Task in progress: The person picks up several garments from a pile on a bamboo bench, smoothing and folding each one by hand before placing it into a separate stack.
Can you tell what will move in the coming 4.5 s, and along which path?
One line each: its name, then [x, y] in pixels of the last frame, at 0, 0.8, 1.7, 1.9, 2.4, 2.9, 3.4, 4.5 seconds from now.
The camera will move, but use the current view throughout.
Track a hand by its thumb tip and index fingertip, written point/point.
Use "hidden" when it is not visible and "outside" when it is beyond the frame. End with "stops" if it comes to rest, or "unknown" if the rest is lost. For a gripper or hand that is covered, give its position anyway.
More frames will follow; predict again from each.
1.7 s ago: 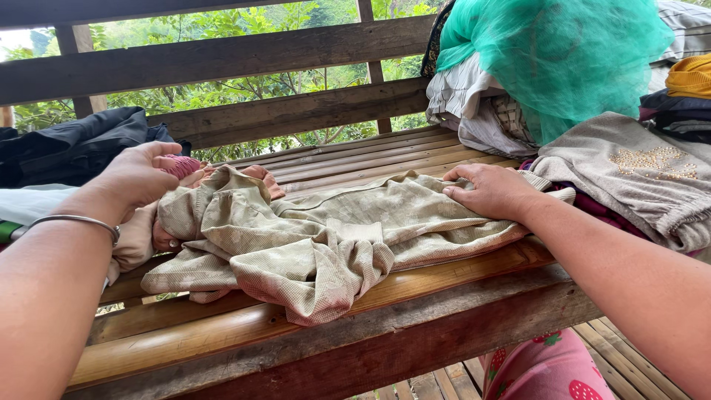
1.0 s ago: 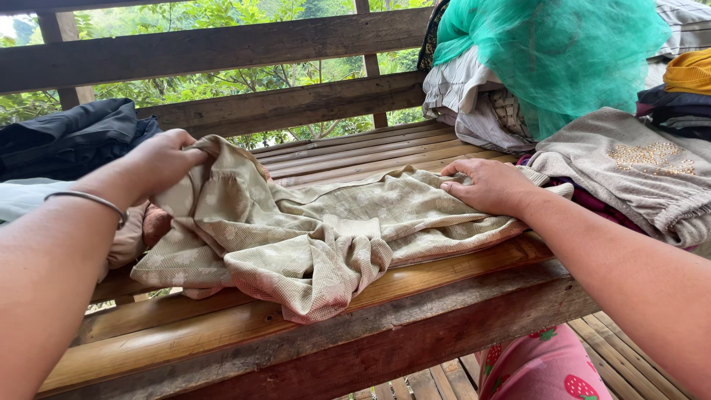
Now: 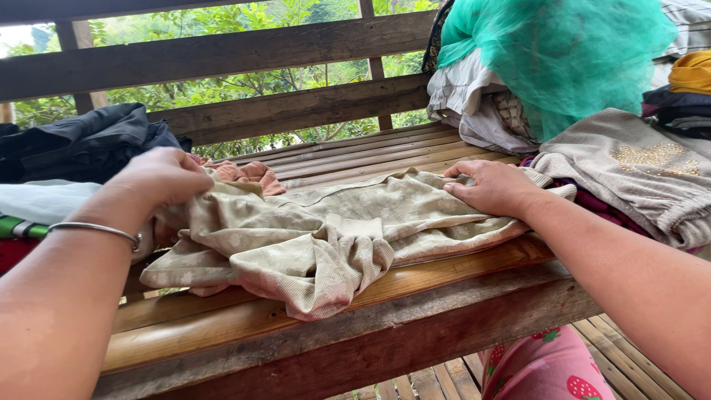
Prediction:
beige long-sleeved top: [339, 226] [326, 235] [359, 219] [362, 217] [367, 217] [371, 209] [367, 207] [348, 220]
left hand: [203, 183]/[197, 178] [270, 153]/[275, 156] [300, 157]/[303, 180] [309, 202]/[300, 204] [294, 226]/[291, 214] [290, 193]/[299, 211] [241, 185]/[236, 185] [229, 214]/[233, 204]
right hand: [445, 189]/[448, 176] [352, 207]/[320, 197] [498, 92]/[503, 85] [515, 101]/[521, 97] [505, 83]/[490, 75] [533, 29]/[530, 15] [555, 56]/[533, 56] [509, 136]/[508, 138]

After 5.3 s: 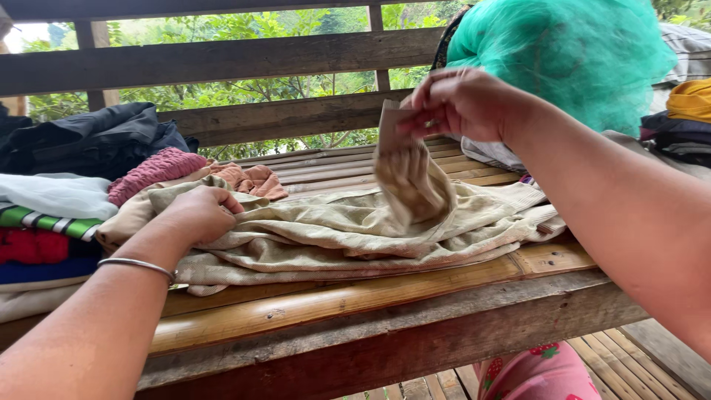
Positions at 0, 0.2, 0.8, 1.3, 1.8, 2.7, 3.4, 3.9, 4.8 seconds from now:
beige long-sleeved top: [353, 230] [352, 234] [362, 228] [377, 232] [381, 222] [355, 227] [351, 225] [352, 225] [401, 223]
left hand: [228, 223]/[236, 217] [230, 225]/[236, 219] [345, 212]/[348, 195] [382, 211]/[371, 191] [388, 230]/[368, 205] [349, 239]/[334, 211] unknown
right hand: [426, 97]/[423, 103] [463, 45]/[462, 54] [506, 161]/[499, 144] [459, 172]/[453, 171] [440, 203]/[449, 188] [463, 192]/[479, 196] [438, 205]/[474, 214] [434, 204]/[441, 209] [550, 145]/[540, 142]

